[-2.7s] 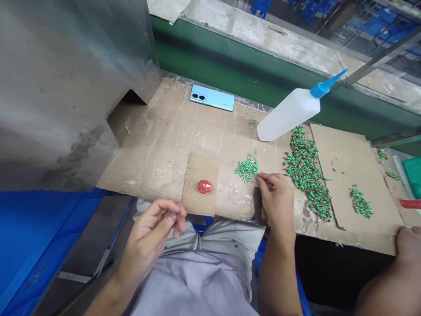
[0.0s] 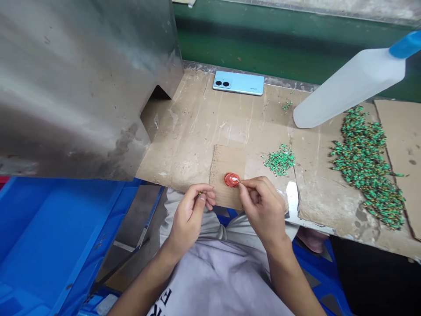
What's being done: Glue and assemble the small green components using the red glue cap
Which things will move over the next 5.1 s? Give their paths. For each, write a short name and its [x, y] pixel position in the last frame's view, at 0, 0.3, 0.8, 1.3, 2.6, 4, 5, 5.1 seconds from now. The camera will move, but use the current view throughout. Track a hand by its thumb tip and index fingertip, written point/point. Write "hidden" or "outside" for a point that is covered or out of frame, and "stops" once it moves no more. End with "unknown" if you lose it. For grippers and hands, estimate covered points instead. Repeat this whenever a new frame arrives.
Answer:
green and gold component: [200, 195] [198, 192] [194, 189] [193, 188] [217, 208] [226, 223] [228, 231] [228, 231]
tiny green piece: [237, 183] [236, 184] [234, 188] [211, 202] [236, 210] [228, 222] hidden hidden
left hand: [192, 192]/[198, 190] [191, 189]/[194, 188] [187, 187]/[183, 185] [185, 185]/[182, 184] [208, 211]/[204, 202] [215, 225]/[212, 218] [220, 230]/[213, 225] [219, 230]/[214, 224]
right hand: [229, 183]/[225, 187] [227, 184]/[223, 188] [224, 190]/[222, 196] [202, 201]/[198, 206] [223, 208]/[224, 215] [216, 218]/[213, 223] [215, 224]/[213, 229] [216, 224]/[214, 229]

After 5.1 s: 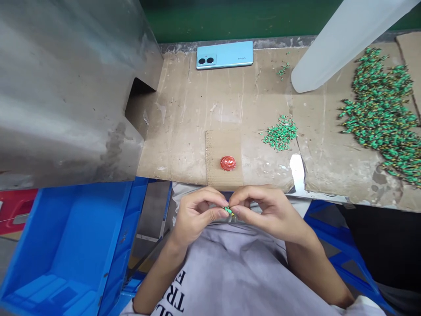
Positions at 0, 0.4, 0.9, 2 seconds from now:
right hand: [216, 207]/[215, 211] [215, 208]/[218, 212] [216, 208]/[214, 211] [211, 217]/[211, 214]

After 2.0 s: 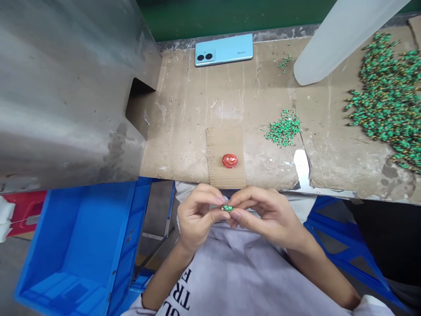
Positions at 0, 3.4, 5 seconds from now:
handful of green and gold components: hidden [60, 134] [73, 138]
left hand: [220, 215]/[209, 206] [46, 155]/[48, 139] [85, 157]/[88, 153]

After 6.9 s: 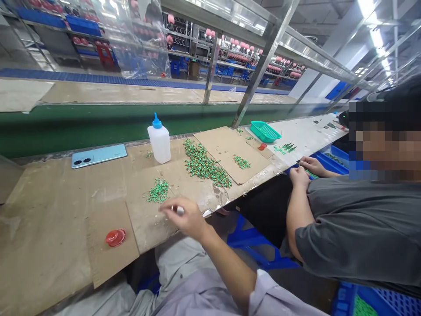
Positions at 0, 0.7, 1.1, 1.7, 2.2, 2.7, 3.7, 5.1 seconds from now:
handful of green and gold components: hidden [101, 301] [91, 301] outside [68, 284] hidden hidden [53, 302]
tiny green piece: hidden hidden [119, 275] [119, 288] [120, 236] [124, 229] stops
right hand: [147, 212]/[144, 212] [112, 280]/[99, 293] [111, 284]/[100, 296] [112, 299]/[98, 315] [114, 246]/[107, 256] [118, 238]/[116, 243] stops

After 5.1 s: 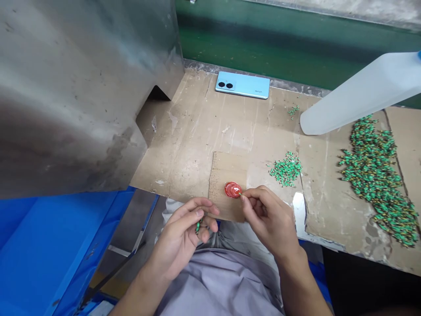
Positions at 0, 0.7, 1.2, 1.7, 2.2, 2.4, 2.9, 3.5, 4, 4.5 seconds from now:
handful of green and gold components: [198, 227] [198, 229] [198, 229] hidden hidden hidden [193, 228] [195, 232] [196, 237] [200, 243]
tiny green piece: [241, 193] [239, 194] [239, 195] [213, 214] [214, 210] [218, 211] [226, 226] [223, 235] [225, 236] hidden
green and gold component: hidden hidden [203, 219] [191, 216] [199, 215] [200, 219] [215, 230] [218, 232] [221, 240] [227, 249]
left hand: [197, 210]/[197, 205] [196, 208]/[198, 203] [194, 207]/[196, 204] [180, 208]/[180, 208] [183, 215]/[187, 209] [183, 217]/[187, 216] [199, 227]/[198, 219] [204, 233]/[201, 224] [206, 243]/[205, 237] [212, 252]/[214, 243]
right hand: [230, 196]/[228, 200] [230, 197]/[227, 201] [230, 198]/[228, 203] [207, 214]/[205, 222] [208, 208]/[206, 218] [211, 211]/[209, 219] [214, 228]/[215, 235] [209, 238]/[211, 247] [212, 237]/[215, 245] [214, 243]/[215, 251]

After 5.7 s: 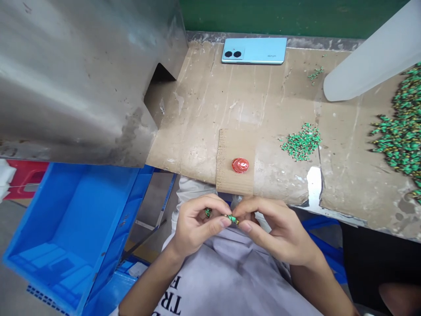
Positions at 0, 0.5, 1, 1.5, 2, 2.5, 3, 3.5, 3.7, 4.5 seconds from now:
handful of green and gold components: [208, 212] [206, 213] [205, 214] [206, 216] [207, 219] [208, 222] [210, 219] stops
left hand: [219, 219]/[218, 218] [222, 224]/[218, 220] [226, 229]/[218, 221] [218, 223]/[215, 227] [221, 222]/[231, 216] [213, 217]/[225, 218] [212, 217]/[222, 221] [219, 217]/[229, 215] [219, 220]/[226, 220] [215, 218]/[220, 223]
right hand: [221, 221]/[219, 225] [218, 226]/[219, 220] [219, 225]/[220, 225] [221, 229]/[219, 232] [232, 226]/[221, 229] [233, 221]/[222, 231] [228, 218]/[221, 221] [232, 217]/[227, 223] [230, 221]/[227, 225] [224, 222]/[225, 224]

